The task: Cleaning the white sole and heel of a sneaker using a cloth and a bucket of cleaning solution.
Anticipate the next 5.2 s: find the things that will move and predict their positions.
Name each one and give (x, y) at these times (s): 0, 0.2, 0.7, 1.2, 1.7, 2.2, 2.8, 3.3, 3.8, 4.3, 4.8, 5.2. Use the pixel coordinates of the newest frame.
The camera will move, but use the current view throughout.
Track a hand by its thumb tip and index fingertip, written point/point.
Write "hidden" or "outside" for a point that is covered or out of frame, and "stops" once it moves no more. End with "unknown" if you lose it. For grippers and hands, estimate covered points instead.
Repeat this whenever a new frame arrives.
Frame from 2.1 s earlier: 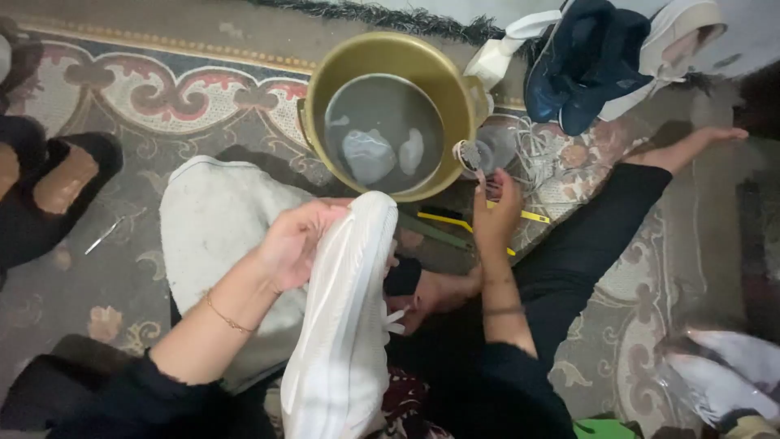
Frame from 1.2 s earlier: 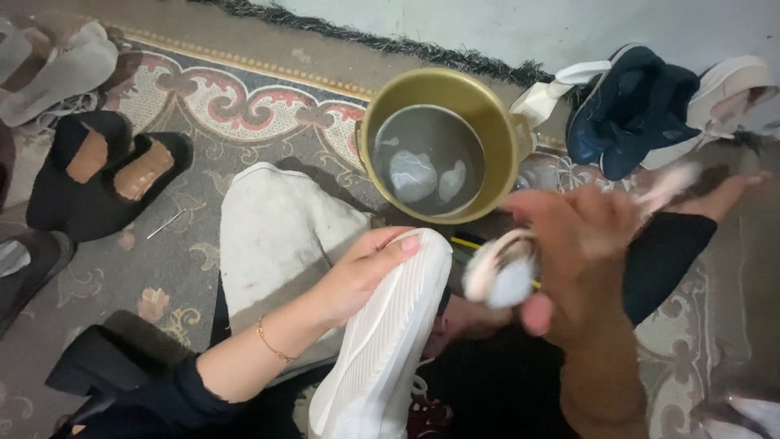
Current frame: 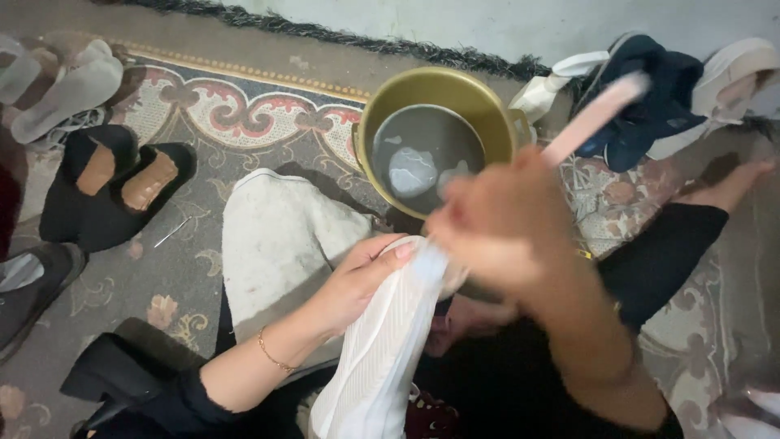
white sneaker: (378, 348) (364, 361) (386, 345) (367, 353) (375, 335) (380, 335) (380, 337) (407, 293) (399, 364) (398, 368) (368, 297) (331, 224)
pink long-handled brush: (555, 152) (511, 211) (559, 150) (499, 209) (547, 177) (506, 282) stops
pink cloth: hidden hidden hidden hidden hidden hidden hidden (432, 337) (439, 261) (463, 284) (404, 345) (446, 341)
left hand: (412, 250)/(418, 267) (411, 244)/(407, 267) (420, 250)/(426, 270) (404, 237)/(400, 261) (393, 234)/(410, 258) (398, 225)/(417, 242) (415, 239)/(427, 237) (419, 249)/(423, 264) (414, 257)/(413, 283) (424, 273)/(431, 262) (360, 196)/(380, 226) (197, 149)/(251, 129)
right hand: (438, 203)/(465, 241) (393, 292)/(400, 252) (451, 207)/(475, 245) (390, 281)/(404, 274) (465, 195)/(477, 206) (399, 308)/(414, 283) (472, 281)/(462, 278) (420, 320)/(447, 300) (451, 272)/(436, 258) (469, 341)/(460, 339) (376, 424)/(361, 418) (475, 309)/(466, 302)

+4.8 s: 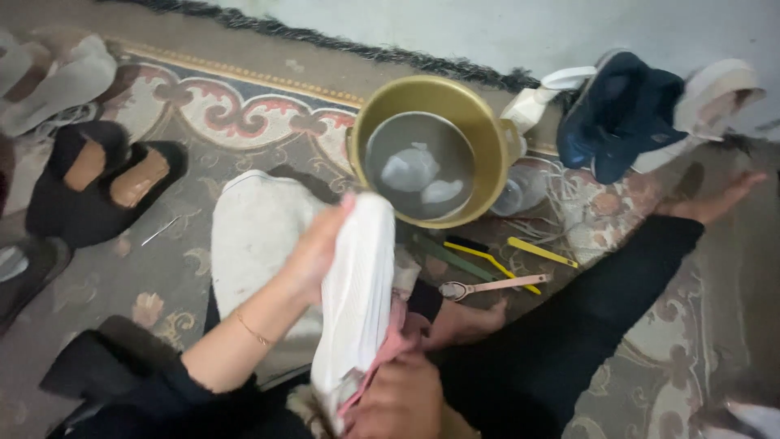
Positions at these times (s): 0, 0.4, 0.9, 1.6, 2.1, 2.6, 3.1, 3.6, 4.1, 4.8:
white sneaker: (356, 299) (325, 225) (348, 231) (347, 252) (301, 230) (371, 275) (395, 263) (391, 237) (375, 215) (301, 213)
pink cloth: (390, 348) (432, 345) (415, 338) (449, 340) (403, 351) (393, 398) (394, 317) (389, 306) (378, 288) (386, 316)
left hand: (350, 199)/(369, 230) (189, 148)/(245, 130) (259, 197)/(289, 178) (343, 254)/(330, 216) (333, 272)/(311, 244) (349, 256)/(362, 236) (383, 293)/(385, 243) (375, 271)/(377, 218) (367, 251)/(363, 202) (258, 183)/(262, 153)
right hand: (359, 426)/(344, 420) (461, 314)/(453, 307) (438, 295)/(463, 277) (455, 337)/(468, 325) (390, 339)/(387, 320) (401, 322)/(395, 309) (399, 307)/(404, 299) (409, 295)/(409, 290) (386, 282)/(389, 278) (395, 303)/(394, 305)

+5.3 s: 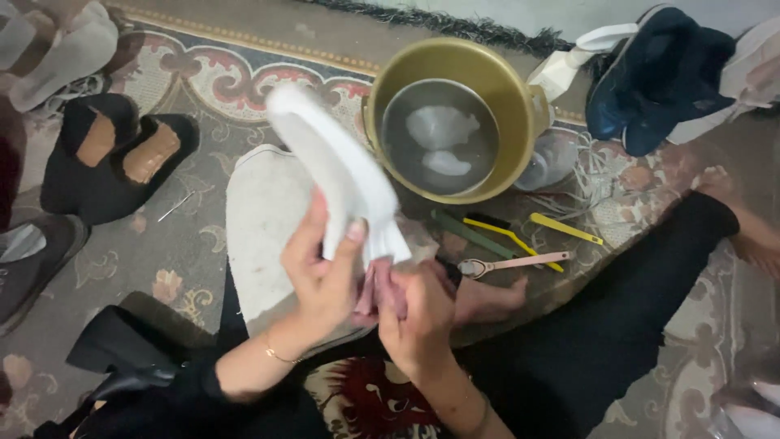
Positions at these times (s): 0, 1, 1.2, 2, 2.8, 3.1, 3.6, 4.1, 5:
white sneaker: (344, 183) (344, 191) (343, 184) (346, 216) (328, 230) stops
pink cloth: (380, 293) (393, 295) (389, 295) (425, 291) (431, 297) (431, 298) (429, 299) (463, 262) (519, 222)
straight yellow tool: (565, 228) (565, 228) (565, 228) (565, 228) (567, 237) (553, 233) (626, 248) (628, 245) (560, 321)
left hand: (355, 226)/(322, 181) (357, 244)/(344, 202) (353, 234)/(325, 184) (320, 256)/(331, 207) (400, 316)/(415, 275) (399, 302)/(406, 279) (414, 294)/(408, 290) (418, 274)/(443, 242) (480, 306)/(568, 309)
right hand: (390, 279)/(394, 276) (392, 280)/(399, 279) (392, 282)/(399, 285) (482, 246)/(492, 232) (542, 243)/(547, 237) (542, 242)/(560, 235) (624, 240)/(623, 243) (619, 242)/(626, 242) (503, 302)/(504, 290)

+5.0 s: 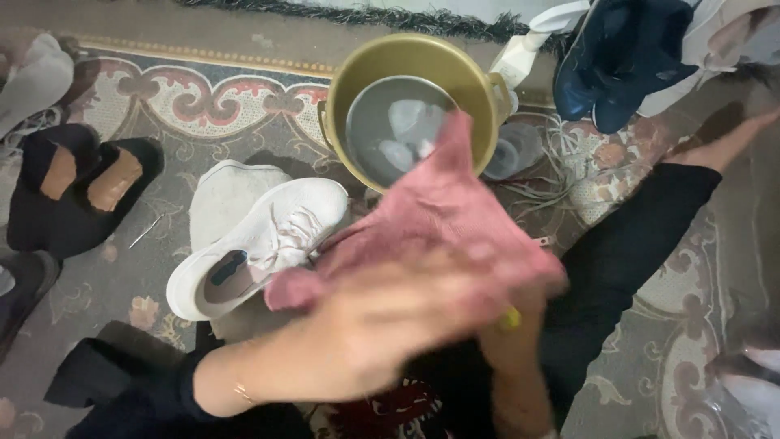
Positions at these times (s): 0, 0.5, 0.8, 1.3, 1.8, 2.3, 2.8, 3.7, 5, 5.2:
white sneaker: (260, 248) (260, 248) (260, 248) (260, 248) (260, 248) (260, 248) (280, 245) (268, 227) (250, 206) (254, 206)
pink cloth: (433, 226) (450, 292) (444, 292) (427, 309) (441, 286) (514, 278) (599, 309) (542, 212) (526, 190) (540, 184)
straight yellow tool: (509, 317) hidden hidden hidden hidden hidden hidden (622, 210) (571, 132) (604, 133)
left hand: (418, 313)/(493, 310) (407, 253)/(412, 199) (378, 246)/(403, 217) (413, 278)/(453, 247) (410, 268)/(421, 254) (447, 313)/(467, 297) (280, 287)/(254, 278) (238, 303)/(229, 277) (243, 271)/(209, 284) (243, 277)/(210, 281)
right hand: (465, 301)/(467, 288) (477, 299)/(474, 271) (526, 289)/(518, 248) (436, 299)/(439, 272) (474, 286)/(482, 252) (522, 290)/(545, 273) (652, 293)/(681, 290) (542, 160)/(556, 174) (517, 140)/(526, 152) (516, 137)/(547, 143)

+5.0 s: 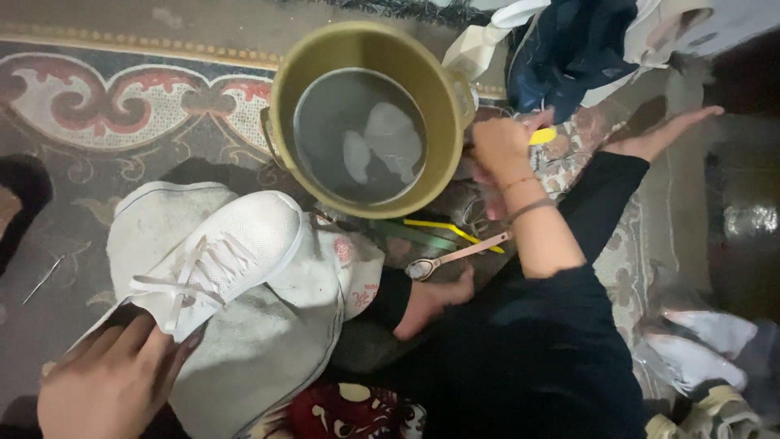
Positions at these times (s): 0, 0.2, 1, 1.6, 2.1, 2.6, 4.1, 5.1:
white sneaker: (201, 271) (205, 268) (245, 256) (323, 331) (307, 394) (325, 342) hidden (365, 337)
pink cloth: (490, 189) (507, 188) (415, 363) (378, 318) (370, 327) (421, 300) (408, 221) (427, 177)
straight yellow tool: (539, 137) (574, 144) hidden hidden hidden hidden (418, 199) (459, 161)
left hand: (194, 325)/(151, 349) (195, 332)/(152, 345) (243, 355)/(229, 314) (293, 371)/(233, 257) (343, 416)/(313, 303) (341, 375)/(290, 290) (388, 367)/(362, 318) (381, 356)/(362, 281)
right hand: (479, 137)/(488, 149) (482, 138)/(512, 144) (437, 310)/(410, 279) (337, 322)/(372, 309) (340, 347)/(365, 322) (425, 268)/(432, 270) (349, 299)/(367, 302) (358, 265)/(376, 264)

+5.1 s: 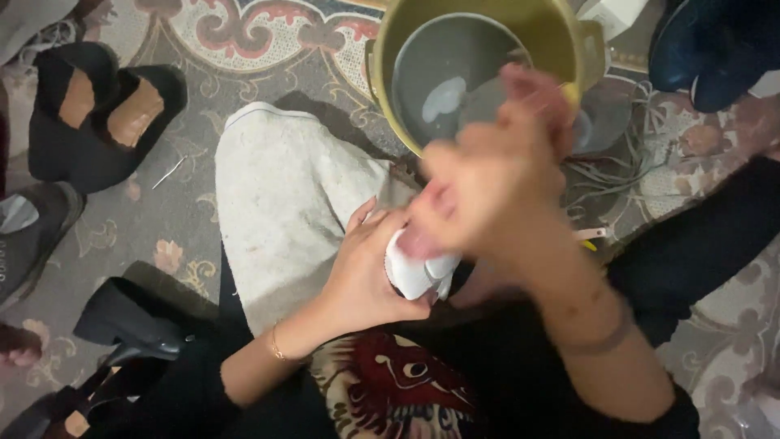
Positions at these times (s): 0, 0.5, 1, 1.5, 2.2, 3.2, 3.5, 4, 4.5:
white sneaker: (418, 266) (414, 261) (411, 288) (411, 262) (399, 264) (410, 253) (410, 254) (390, 236) (412, 252)
pink cloth: (524, 110) (519, 107) (495, 157) (526, 159) (501, 166) (518, 142) (515, 144) (496, 167) (537, 158)
left hand: (429, 304)/(426, 224) (424, 296)/(416, 213) (428, 302)/(415, 234) (422, 299)/(417, 220) (422, 293)/(410, 215) (418, 290)/(410, 209) stops
right hand: (426, 197)/(446, 200) (432, 193)/(433, 195) (418, 209)/(431, 226) (444, 202)/(463, 216) (420, 206)/(438, 222) (438, 192)/(452, 203) (436, 195)/(451, 209) (415, 216)/(431, 229) (454, 194)/(473, 215)

